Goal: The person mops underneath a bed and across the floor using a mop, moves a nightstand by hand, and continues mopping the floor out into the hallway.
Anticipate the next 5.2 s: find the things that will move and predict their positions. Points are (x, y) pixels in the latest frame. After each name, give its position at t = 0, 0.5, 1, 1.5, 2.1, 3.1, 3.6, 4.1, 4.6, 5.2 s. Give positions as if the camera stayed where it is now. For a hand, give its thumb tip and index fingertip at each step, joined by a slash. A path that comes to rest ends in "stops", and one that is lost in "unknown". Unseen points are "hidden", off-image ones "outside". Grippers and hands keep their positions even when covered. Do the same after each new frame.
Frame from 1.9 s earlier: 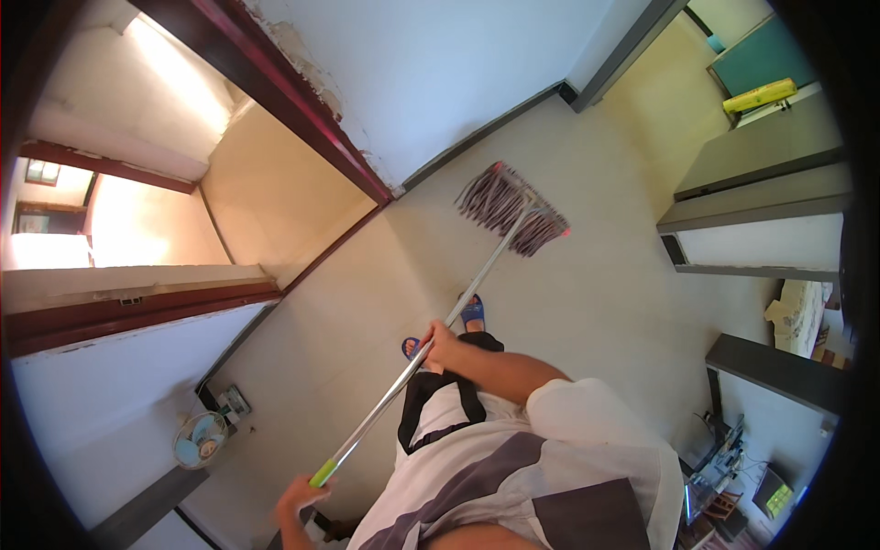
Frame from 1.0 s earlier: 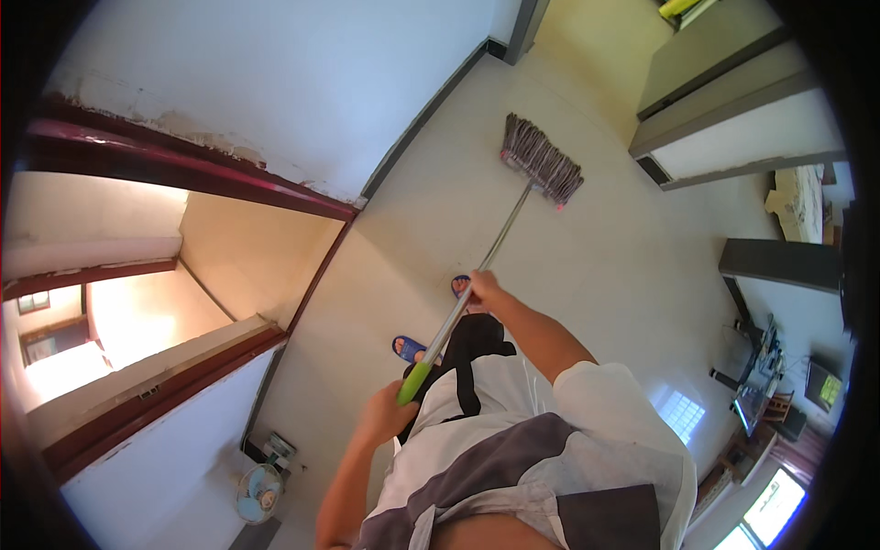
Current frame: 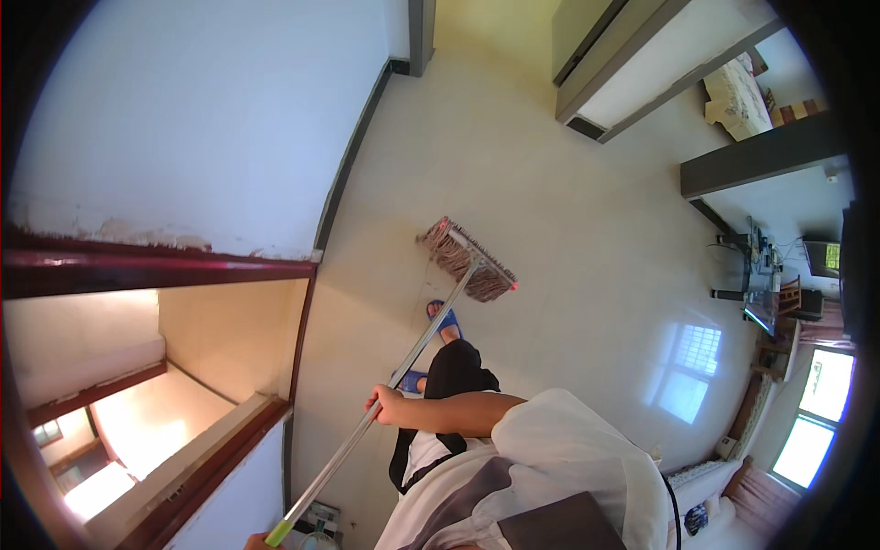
string mop with metal pole and green grip: (426, 338) (520, 234) (543, 228) (448, 305) (438, 340) (598, 255) (521, 288) (427, 337) (435, 333) (428, 160)
left hand: (284, 548)/(281, 539) (388, 409)/(391, 405) (491, 349)/(474, 352) (297, 489)/(289, 470) (251, 505)/(243, 503) (534, 327)/(527, 326) (369, 415)/(360, 413) (211, 487)/(208, 477) (252, 527)/(248, 520) (360, 372)/(354, 372)
right hand: (372, 392)/(375, 391) (494, 251)/(494, 256) (517, 251)/(514, 254) (404, 326)/(403, 328) (375, 380)/(375, 383) (564, 260)/(560, 262) (451, 309)/(452, 313) (375, 351)/(375, 350) (377, 385)/(378, 383) (419, 192)/(421, 195)

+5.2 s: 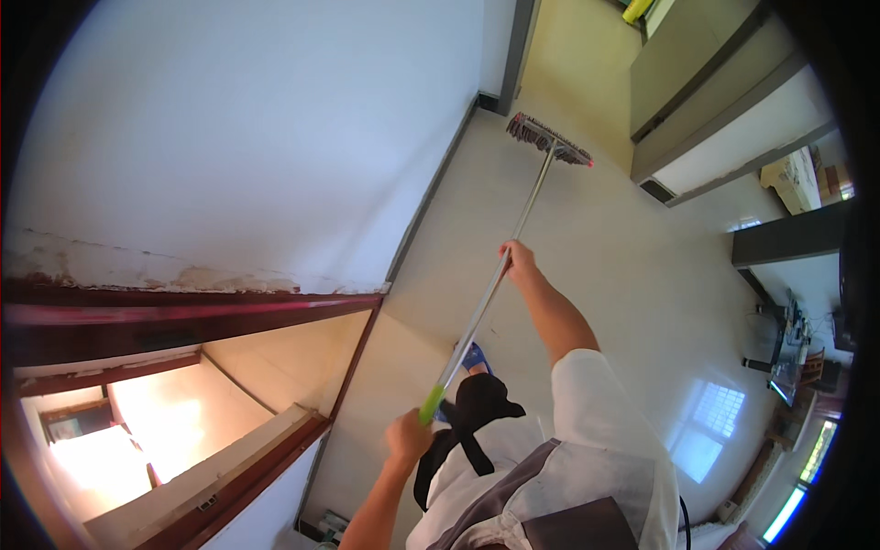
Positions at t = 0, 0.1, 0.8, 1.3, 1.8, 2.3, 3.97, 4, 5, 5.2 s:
string mop with metal pole and green grip: (521, 224) (521, 214) (453, 327) (433, 394) (506, 326) (560, 268) (424, 492) (428, 490) (382, 512) (364, 548)
left hand: (430, 423)/(423, 421) (458, 394)/(449, 393) (393, 518)/(383, 517) outside (382, 507)/(383, 501) (521, 396)/(511, 396) outside outside outside outside
right hand: (503, 249)/(504, 252) (506, 234)/(506, 236) (432, 363)/(432, 365) (395, 449)/(395, 452) (479, 350)/(480, 357) (546, 286)/(545, 288) (430, 469)/(433, 469) (432, 466)/(436, 467) (417, 451)/(426, 459) (412, 485)/(421, 494)

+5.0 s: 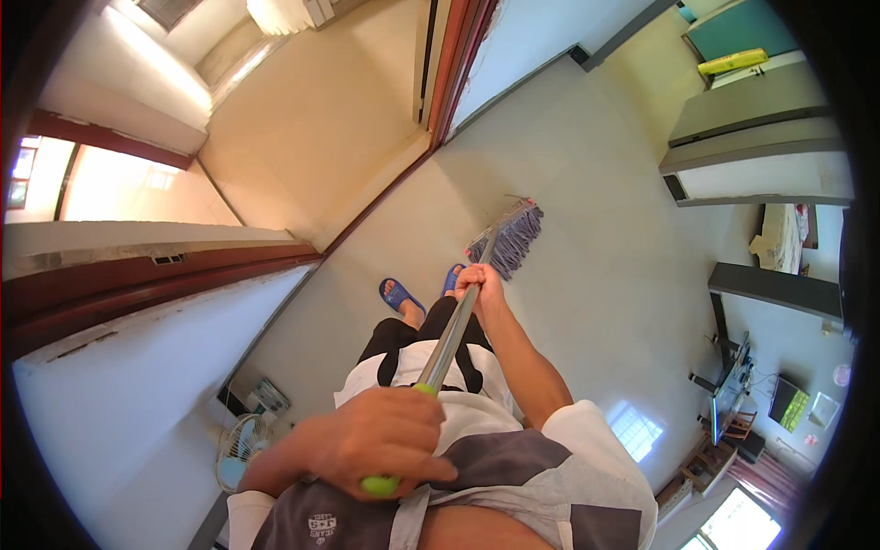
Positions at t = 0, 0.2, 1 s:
string mop with metal pole and green grip: (476, 282) (476, 305) (523, 193)
left hand: (424, 464)/(447, 471) (339, 539)/(362, 542) (313, 183)/(330, 147)
right hand: (475, 264)/(484, 274) (483, 284)/(491, 297) (526, 214)/(536, 219)

